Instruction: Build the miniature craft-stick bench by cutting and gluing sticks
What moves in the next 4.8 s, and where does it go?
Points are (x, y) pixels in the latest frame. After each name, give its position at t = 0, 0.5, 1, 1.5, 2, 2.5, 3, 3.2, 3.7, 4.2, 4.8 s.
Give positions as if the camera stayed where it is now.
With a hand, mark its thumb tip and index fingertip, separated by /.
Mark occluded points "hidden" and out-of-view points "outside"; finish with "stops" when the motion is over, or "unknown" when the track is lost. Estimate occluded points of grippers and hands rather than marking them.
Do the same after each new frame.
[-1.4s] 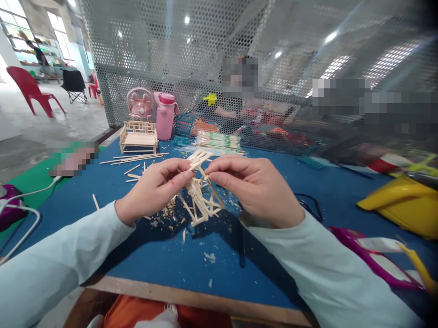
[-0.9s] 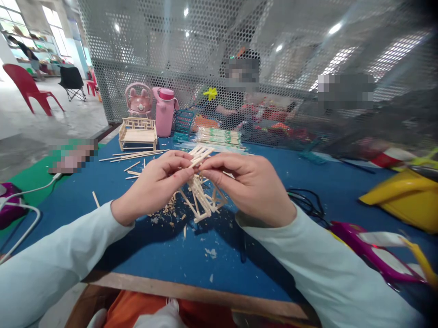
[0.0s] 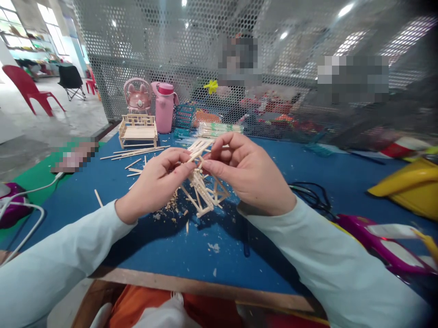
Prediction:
miniature craft-stick bench: (204, 180) (205, 179) (205, 179) (205, 179) (200, 165) (201, 163) (201, 165) (202, 168) (205, 162) (202, 162) (194, 154)
left hand: (196, 163)/(193, 173) (196, 160)/(195, 169) (198, 162)/(197, 168) (194, 164)/(196, 167) (176, 153)/(181, 155) (183, 161)/(185, 158) (186, 167)/(182, 164) (187, 167)/(181, 165) (174, 158)/(173, 164) (195, 159)/(193, 169) (190, 161)/(187, 167)
right hand: (200, 162)/(214, 153) (204, 161)/(214, 149) (199, 161)/(211, 145) (206, 163)/(213, 143) (216, 151)/(216, 150) (215, 166)/(214, 174) (217, 157)/(214, 157) (218, 184)/(216, 160) (220, 172)/(218, 157) (221, 152)/(210, 143) (209, 138)/(214, 126)

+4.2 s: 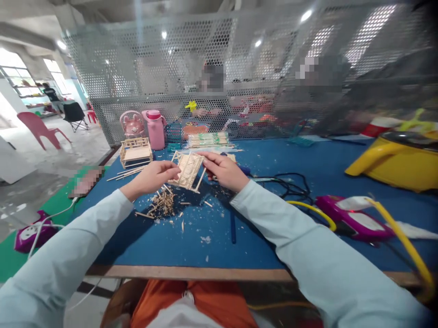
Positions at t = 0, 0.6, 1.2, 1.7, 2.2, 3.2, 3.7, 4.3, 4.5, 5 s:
miniature craft-stick bench: (188, 170) (180, 165) (174, 161) (174, 165) (167, 160) (180, 165) (180, 167) (181, 168) (181, 169) (186, 171)
left hand: (180, 169)/(181, 177) (176, 171)/(176, 177) (170, 170)/(171, 174) (174, 174)/(171, 174) (176, 168)/(174, 168) (188, 184)/(181, 177) (190, 184)/(183, 179) (190, 184)/(181, 181) (191, 185)/(181, 182) (184, 185)/(177, 179)
right hand: (200, 160)/(192, 154) (188, 152)/(193, 141) (188, 189)/(192, 195) (180, 206)/(180, 210) (197, 193)/(188, 196) (186, 191)/(186, 189) (190, 184)/(187, 184) (190, 184)/(191, 176) (192, 186)/(194, 178) (189, 187)/(195, 187)

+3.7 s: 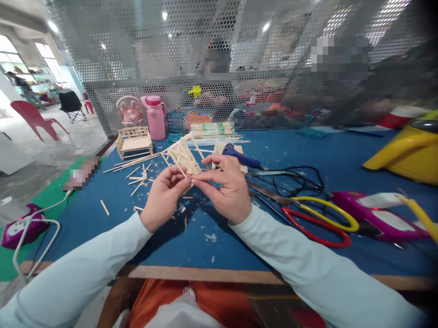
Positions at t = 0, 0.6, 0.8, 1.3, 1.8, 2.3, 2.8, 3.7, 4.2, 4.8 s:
miniature craft-stick bench: (184, 158) (185, 159) (185, 161) (191, 162) stops
left hand: (196, 178)/(187, 172) (195, 178)/(185, 174) (197, 178)/(185, 175) (189, 179)/(180, 171) stops
right hand: (195, 177)/(192, 177) (195, 178)/(196, 168) (198, 180)/(200, 170) (193, 180)/(201, 180) (195, 181)/(201, 180) (196, 181)/(201, 180) (201, 188)/(209, 170) (236, 163)/(232, 155) (234, 160)/(234, 150) (234, 161)/(232, 149)

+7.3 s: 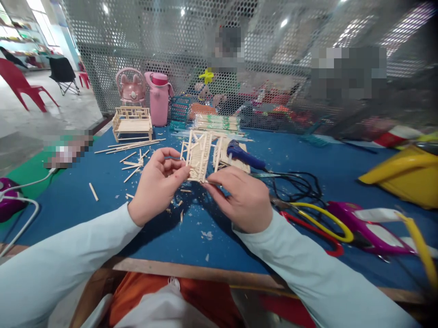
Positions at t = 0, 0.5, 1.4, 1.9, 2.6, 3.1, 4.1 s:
right hand: (207, 182)/(208, 183) (206, 182)/(208, 183) (201, 171)/(198, 175) (204, 172)/(202, 174) (209, 177)/(207, 173) (204, 183)/(200, 186) (238, 154)/(240, 146)

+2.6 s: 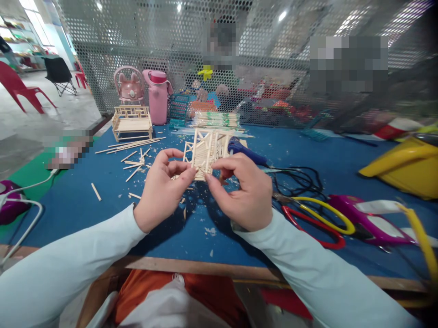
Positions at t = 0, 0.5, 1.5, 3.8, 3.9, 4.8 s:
right hand: (211, 174)/(210, 170) (206, 180)/(202, 183) (238, 150)/(240, 142) unknown

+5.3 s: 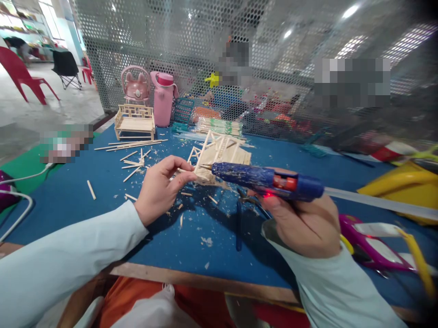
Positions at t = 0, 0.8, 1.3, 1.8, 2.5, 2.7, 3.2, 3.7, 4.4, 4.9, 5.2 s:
miniature craft-stick bench: (213, 159) (212, 157) (210, 156) (209, 156) (211, 158) (209, 163) (190, 153) (195, 160) (201, 171) stops
blue hot glue gun: (264, 180) (261, 182) (269, 184) (278, 186) (233, 156) (245, 161) stops
left hand: (196, 173)/(190, 171) (198, 172)/(185, 171) (197, 172)/(184, 171) (199, 173)/(186, 174) (197, 178)/(193, 177) (185, 182)/(195, 182) (172, 152)/(170, 154) (189, 163)/(188, 163) (188, 178)/(192, 177) (184, 189)/(183, 192) (190, 191)/(182, 195)

